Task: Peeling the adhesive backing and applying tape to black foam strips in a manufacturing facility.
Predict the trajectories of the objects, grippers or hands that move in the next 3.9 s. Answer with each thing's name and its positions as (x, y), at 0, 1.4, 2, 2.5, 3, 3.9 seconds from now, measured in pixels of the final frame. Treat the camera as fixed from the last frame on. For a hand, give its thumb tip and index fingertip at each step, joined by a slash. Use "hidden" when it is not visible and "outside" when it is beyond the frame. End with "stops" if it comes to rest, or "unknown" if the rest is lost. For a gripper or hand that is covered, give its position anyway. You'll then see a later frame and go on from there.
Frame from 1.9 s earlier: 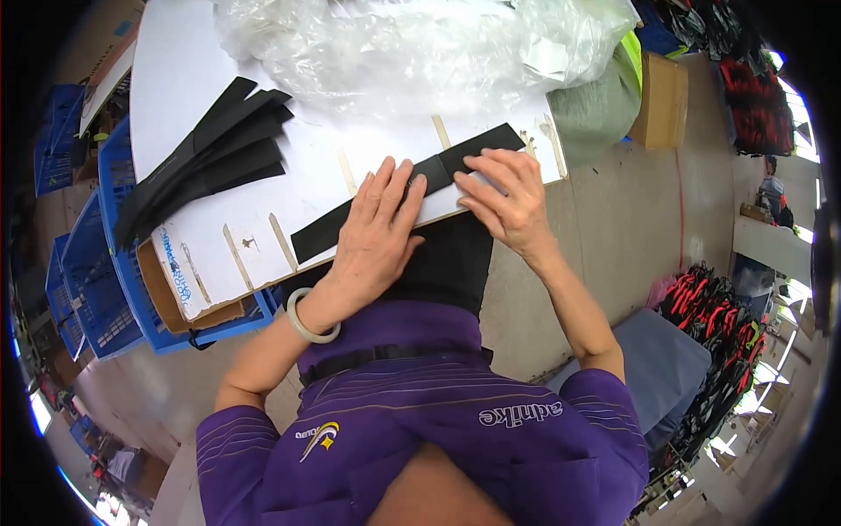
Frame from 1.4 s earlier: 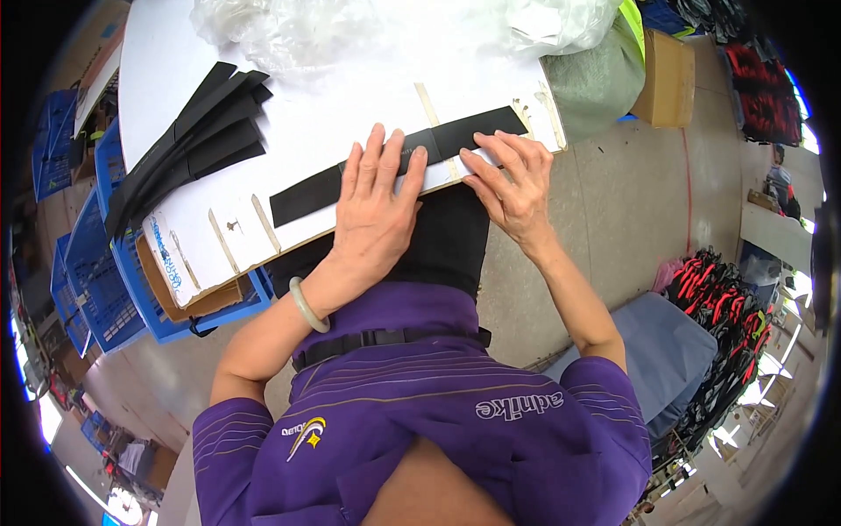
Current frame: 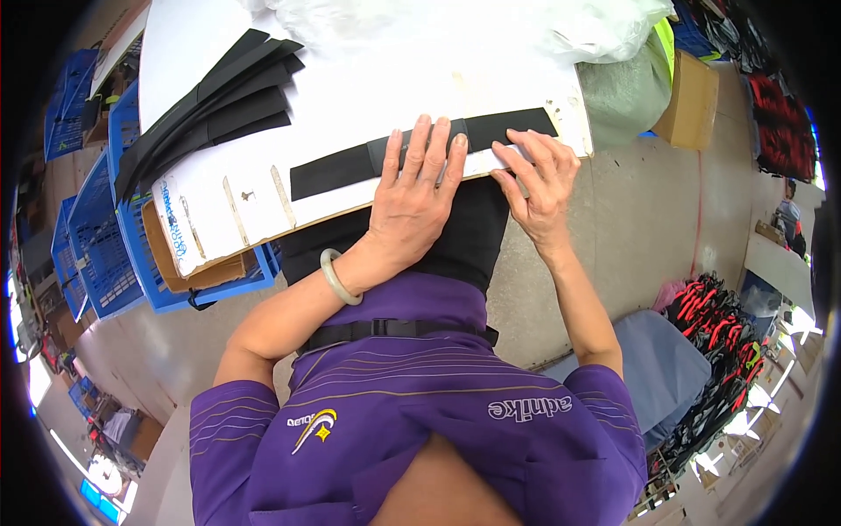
black strip with center sleeve: (420, 147) (388, 159) (402, 152) (388, 193) (191, 112) (162, 104)
left hand: (442, 193)/(463, 142) (468, 192)/(474, 144) (462, 191)/(468, 142) (395, 210)/(417, 176) (227, 125)/(203, 91) outside
right hand: (495, 173)/(499, 151) (324, 175)/(331, 168) (325, 179)/(332, 171) (478, 47)/(468, 39) outside (404, 60)/(423, 63)

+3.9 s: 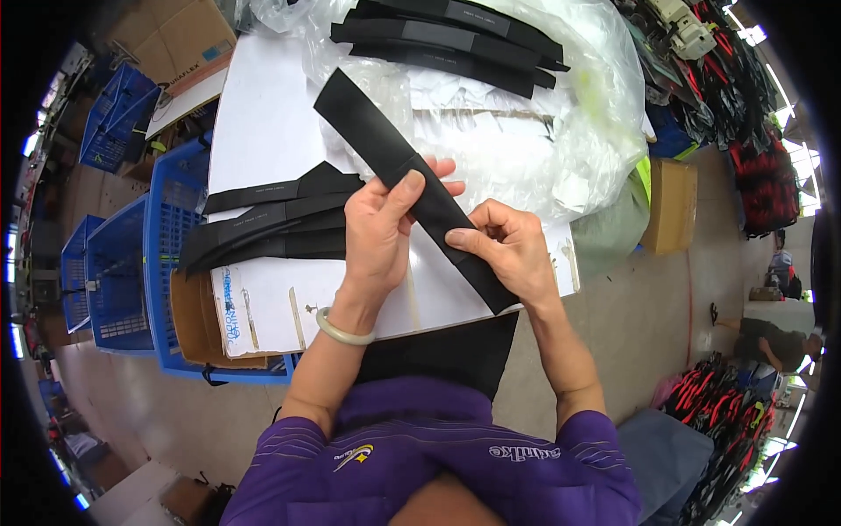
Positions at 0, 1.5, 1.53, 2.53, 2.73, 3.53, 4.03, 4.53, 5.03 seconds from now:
black strip with center sleeve: (427, 200) (386, 206) (376, 206) (405, 211) (408, 196) (378, 209) (378, 202) (360, 217) (350, 215)
translucent white tape piece: hidden hidden hidden hidden (429, 173) (430, 205) (419, 180) (413, 243) (401, 245)
left hand: (414, 169)/(431, 170) (377, 153)/(381, 188) (370, 153)/(375, 187) (425, 187)/(430, 189) (442, 189)/(444, 181) (413, 195)/(430, 194) (396, 171)/(408, 190) (302, 148)/(343, 171) (295, 153)/(331, 174)
right hand: (452, 234)/(463, 234) (474, 195)/(477, 186) (493, 173)/(496, 164) (499, 134)/(501, 130) (452, 200)/(456, 183) (434, 215)/(454, 205) (418, 187)/(429, 196) (420, 255)/(448, 251) (425, 270)/(429, 244)

